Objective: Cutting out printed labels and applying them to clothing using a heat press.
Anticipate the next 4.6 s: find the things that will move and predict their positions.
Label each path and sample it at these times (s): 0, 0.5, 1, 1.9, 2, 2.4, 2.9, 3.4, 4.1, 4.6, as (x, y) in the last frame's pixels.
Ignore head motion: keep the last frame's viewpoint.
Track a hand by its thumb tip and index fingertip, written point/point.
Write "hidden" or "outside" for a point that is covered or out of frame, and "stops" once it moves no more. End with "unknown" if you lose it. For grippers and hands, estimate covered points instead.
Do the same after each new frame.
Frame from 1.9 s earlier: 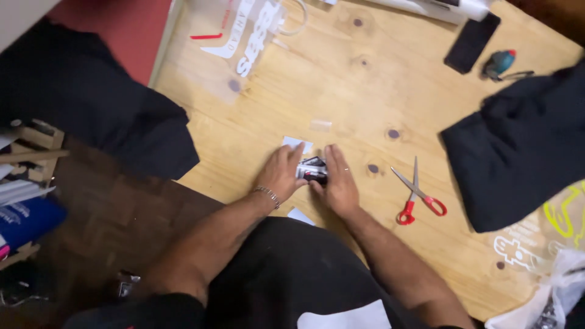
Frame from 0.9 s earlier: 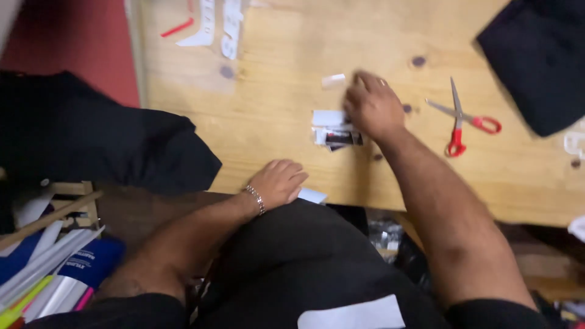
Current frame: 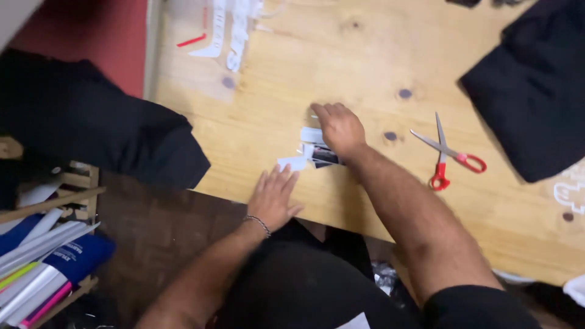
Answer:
red-handled scissors: (444, 152) (444, 152) (444, 152) (426, 154) (427, 162) (435, 152) stops
clear Alpinestars transfer sheet: (210, 41) (210, 41) (210, 41) (210, 41) (210, 41) (210, 41) (210, 41) (180, 18) (334, 95) (353, 115)
bunch of small black labels: (320, 154) (331, 140) (317, 141) (317, 141) (317, 141) (315, 136) (278, 106) (232, 87) (244, 87) (244, 87)
small black printed label: hidden hidden hidden hidden hidden hidden (320, 135) (252, 111) (260, 109) (260, 109)
small white backing slip: (292, 164) (310, 128) (298, 121) (298, 121) (298, 121) hidden hidden hidden hidden hidden
left hand: (299, 201)/(294, 169) (325, 174)/(329, 151) (313, 187)/(311, 168) (250, 50)/(241, 35) (279, 80)/(279, 51) (299, 157)/(313, 108) (263, 124)/(267, 98) (231, 104)/(228, 97) (300, 126)/(314, 127) (322, 127)/(331, 112)
right hand: (326, 119)/(315, 105) (449, 269)/(444, 263) (489, 263)/(487, 256) (417, 178)/(437, 171) (410, 175)/(428, 167) (309, 158)/(324, 133) (277, 121)/(285, 93) (214, 32)/(225, 30) (348, 136)/(336, 128) (413, 127)/(398, 113)

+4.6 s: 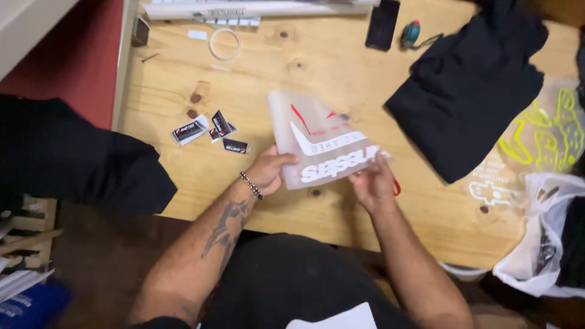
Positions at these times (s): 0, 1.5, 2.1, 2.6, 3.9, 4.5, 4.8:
red-handled scissors: (396, 186) (301, 211) (292, 197) (278, 173) (403, 168) (408, 161) (408, 161)
clear Alpinestars transfer sheet: (322, 144) (321, 140) (315, 139) (303, 128) (299, 129) (292, 110) (294, 113)
translucent film offcut: hidden hidden hidden hidden (347, 74) (326, 168) (320, 185)
left hand: (295, 155)/(302, 142) (281, 170)/(278, 166) (276, 170)/(275, 162) (266, 161)/(266, 154) (331, 90)/(347, 78) (272, 116)/(274, 73) (273, 115)/(278, 75)
right hand: (372, 153)/(359, 143) (305, 221)/(294, 220) (290, 204)/(284, 204) (276, 173)/(270, 179) (383, 181)/(408, 170) (329, 166)/(328, 165) (322, 183)/(322, 183)

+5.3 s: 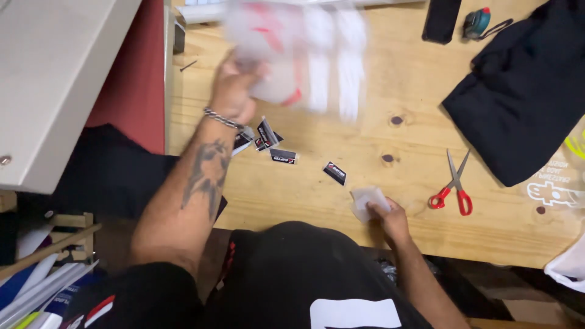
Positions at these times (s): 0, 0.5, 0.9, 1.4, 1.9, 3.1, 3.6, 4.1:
clear Alpinestars transfer sheet: (297, 57) (230, 56) (244, 72) stops
translucent film offcut: (369, 203) (490, 280) (504, 268) hidden hidden hidden hidden hidden
small black printed label: (242, 140) (242, 140) (242, 140) (242, 140) (242, 140) (226, 153) (244, 161) (232, 155)
left hand: (271, 75)/(265, 55) (247, 93)/(228, 88) (296, 176)/(293, 172) (294, 247)/(281, 237) (261, 254)/(255, 245) (197, 202)/(194, 187) (241, 165)/(237, 158) (224, 163)/(211, 144)
right hand: (371, 204)/(370, 202) (480, 274)/(478, 271) (503, 272)/(501, 277) (480, 272)/(475, 278) (439, 213)/(437, 201) (229, 162)/(218, 146) (246, 158)/(245, 149) (341, 4)/outside

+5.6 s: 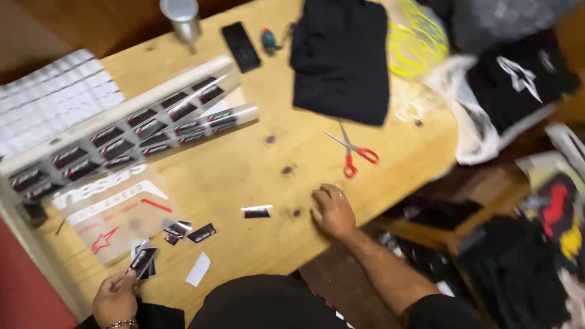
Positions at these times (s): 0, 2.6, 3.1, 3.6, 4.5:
small black printed label: (142, 261) hidden hidden hidden (161, 218)
right hand: (311, 208)/(315, 190) (369, 104)/(382, 82) (391, 169)/(406, 158) (336, 301)/(341, 295) (305, 216)/(308, 217)

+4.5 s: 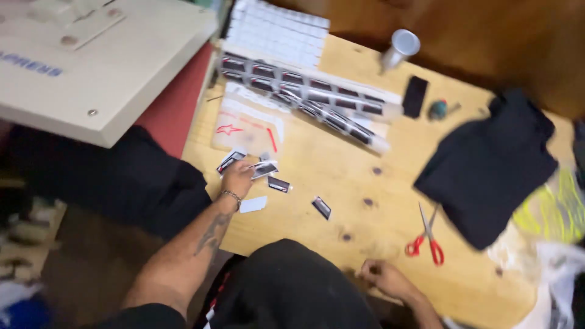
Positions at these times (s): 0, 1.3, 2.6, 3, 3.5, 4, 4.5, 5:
clear Alpinestars transfer sheet: (251, 121) (251, 121) (261, 131) (289, 72) (290, 22) stops
small black printed label: (262, 170) hidden hidden hidden (235, 147) stops
small white backing slip: (253, 204) (253, 204) (253, 204) (253, 204) (253, 204) (253, 204) (228, 178) (231, 180)
rolled sheet of black labels: (306, 99) (306, 99) (298, 31) (271, 24) stops
sheet of small white-backed labels: (277, 35) (260, 54) (225, 58) stops
left hand: (253, 167)/(253, 165) (292, 91)/(288, 101) (247, 130)/(228, 116) (261, 64)/(255, 63) (191, 172)/(185, 175) (116, 130)/(89, 102) (81, 184)/(82, 184) (51, 145)/(60, 141)
right hand: (362, 273)/(364, 276) (303, 67)/(297, 58) (320, 74)/(323, 43) (335, 182)/(340, 165) (326, 240)/(331, 220) (263, 221)/(273, 219) (212, 180)/(222, 167) (217, 182)/(229, 170)

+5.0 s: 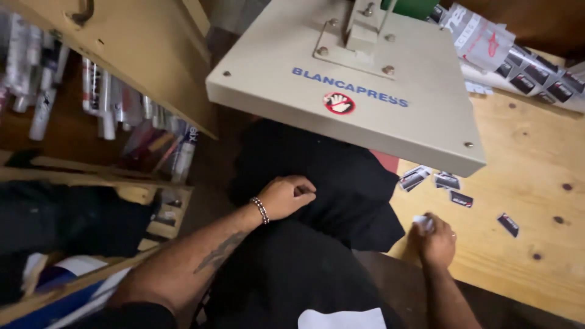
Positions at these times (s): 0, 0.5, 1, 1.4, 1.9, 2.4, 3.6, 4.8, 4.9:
small black printed label: (413, 178) (413, 178) (380, 185) (350, 191) (330, 174) (330, 160) (324, 168) hidden hidden
small white backing slip: (422, 222) (457, 194) (445, 198) (440, 200) (440, 200) (440, 200) (440, 200) hidden hidden
beige heat press lid with handle: (352, 78) (352, 78) (352, 78) (352, 78) (352, 78) (352, 78) (352, 78) (249, 18) (252, 14)
left hand: (311, 194)/(311, 187) (299, 192)/(300, 188) (353, 211)/(355, 197) (359, 189)/(357, 185) (312, 167)/(305, 168) (310, 149)/(301, 154) (299, 161)/(294, 155) (247, 119)/(244, 114) (228, 129)/(233, 130)
right hand: (416, 226)/(430, 215) (457, 191)/(451, 202) (459, 199)/(450, 194) (377, 187)/(367, 191) (338, 174)/(339, 177) (333, 154)/(341, 153) (337, 171)/(338, 165) (336, 169)/(372, 165) (311, 183)/(347, 182)

